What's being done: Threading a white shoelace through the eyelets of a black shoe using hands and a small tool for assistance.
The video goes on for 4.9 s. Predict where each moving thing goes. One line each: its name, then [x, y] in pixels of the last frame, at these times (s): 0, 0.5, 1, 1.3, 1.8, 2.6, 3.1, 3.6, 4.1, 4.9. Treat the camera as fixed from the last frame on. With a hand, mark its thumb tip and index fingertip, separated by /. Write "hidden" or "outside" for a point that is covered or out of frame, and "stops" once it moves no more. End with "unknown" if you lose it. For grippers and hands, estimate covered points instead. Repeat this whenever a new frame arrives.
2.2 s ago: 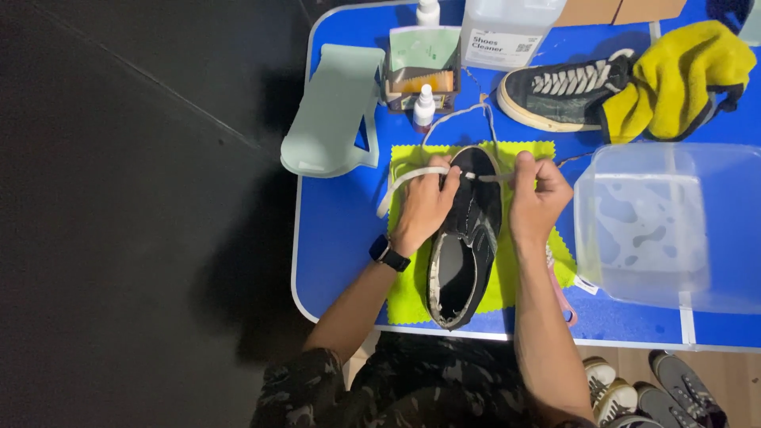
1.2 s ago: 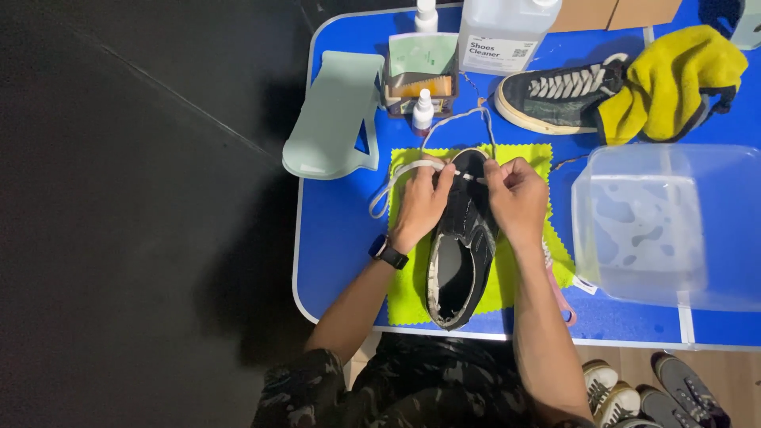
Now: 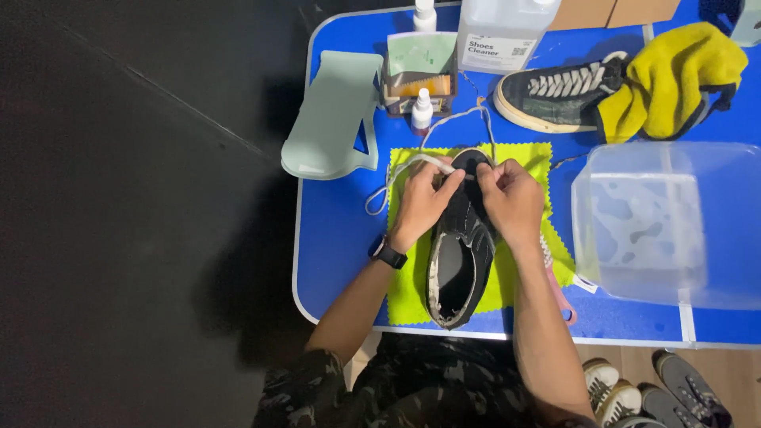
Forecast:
white shoelace: [449, 169] [445, 167] [448, 166] [448, 169] [447, 165] [470, 177] [483, 179] stops
left hand: [461, 170]/[451, 164] [451, 166]/[448, 160] [461, 171]/[453, 166] [457, 169]/[451, 161] [457, 165]/[448, 159] [446, 161]/[449, 151] [454, 165]/[450, 154] [459, 172]/[452, 171] [460, 172]/[452, 166] [454, 175]/[445, 174]
right hand: [482, 166]/[491, 186] [481, 165]/[491, 184] [477, 172]/[489, 191] [477, 175]/[487, 191] [480, 174]/[487, 192] [511, 154]/[506, 195] [556, 159]/[526, 193] [552, 162]/[515, 191] [526, 168]/[505, 197] [600, 231]/[583, 244]

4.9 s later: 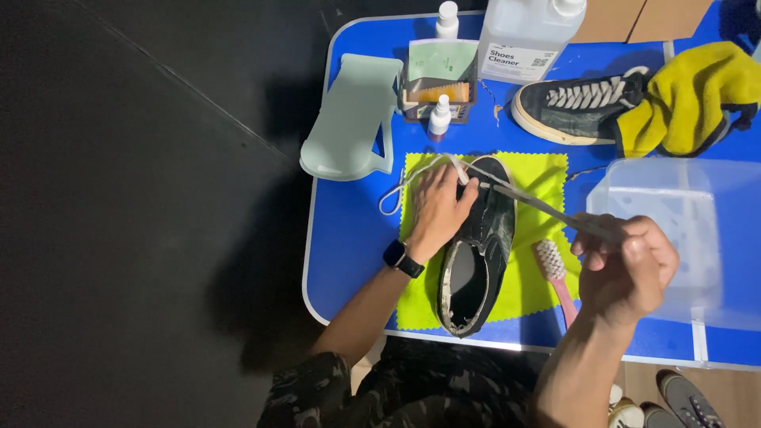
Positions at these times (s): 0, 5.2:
left hand: [474, 182]/[463, 180] [486, 72]/[495, 97]

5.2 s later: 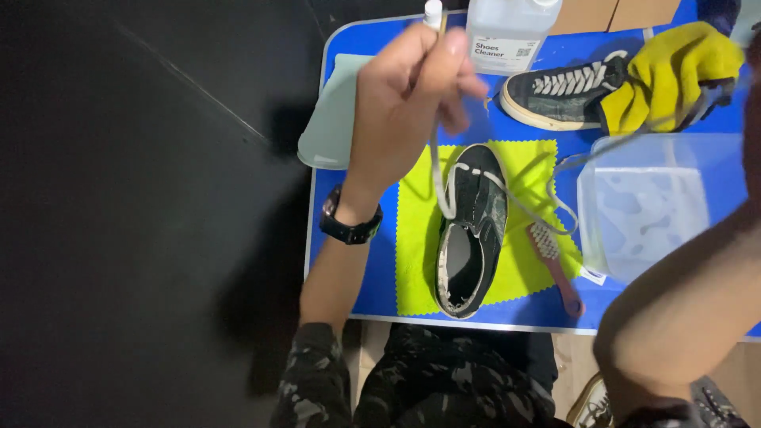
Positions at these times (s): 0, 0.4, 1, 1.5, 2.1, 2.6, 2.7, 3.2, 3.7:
white shoelace: [476, 172] [474, 176] [473, 176] [488, 181] [476, 177] [477, 176] [477, 175] [497, 181] [494, 179]
left hand: [453, 51]/[468, 78] [482, 145]/[472, 143] [468, 174]/[451, 171] [480, 170]/[461, 170] [474, 146]/[454, 154] [460, 133]/[476, 114] [466, 129]/[480, 107] [482, 114]/[485, 103] [477, 104]/[488, 94]

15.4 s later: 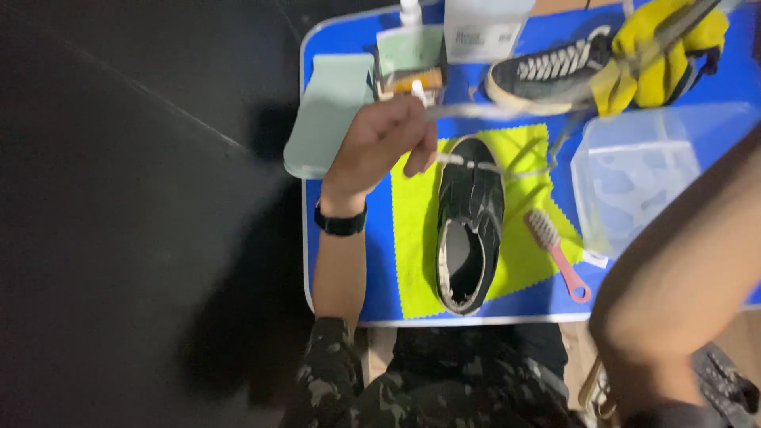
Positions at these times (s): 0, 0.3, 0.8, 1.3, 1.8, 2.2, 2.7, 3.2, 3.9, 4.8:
white shoelace: [470, 164] [470, 159] [451, 157] [454, 156] [444, 156] [453, 159] [465, 161] [465, 163] [459, 161] [455, 159]
left hand: [420, 120]/[431, 148] [336, 154]/[370, 167] [251, 135]/[309, 148] [222, 269]/[265, 238] [394, 163]/[352, 208] [411, 163]/[404, 180] [464, 171]/[448, 178] [466, 173]/[444, 172] [445, 165]/[442, 170] [442, 168]/[448, 168]
right hand: outside/[755, 5] [578, 15]/[574, 22] [469, 123]/[462, 113] [611, 7]/[621, 29] [478, 151]/[479, 151] [485, 127]/[483, 127] [491, 139]/[488, 139] [501, 138]/[493, 130] [466, 169]/[468, 147] [456, 173]/[454, 148]

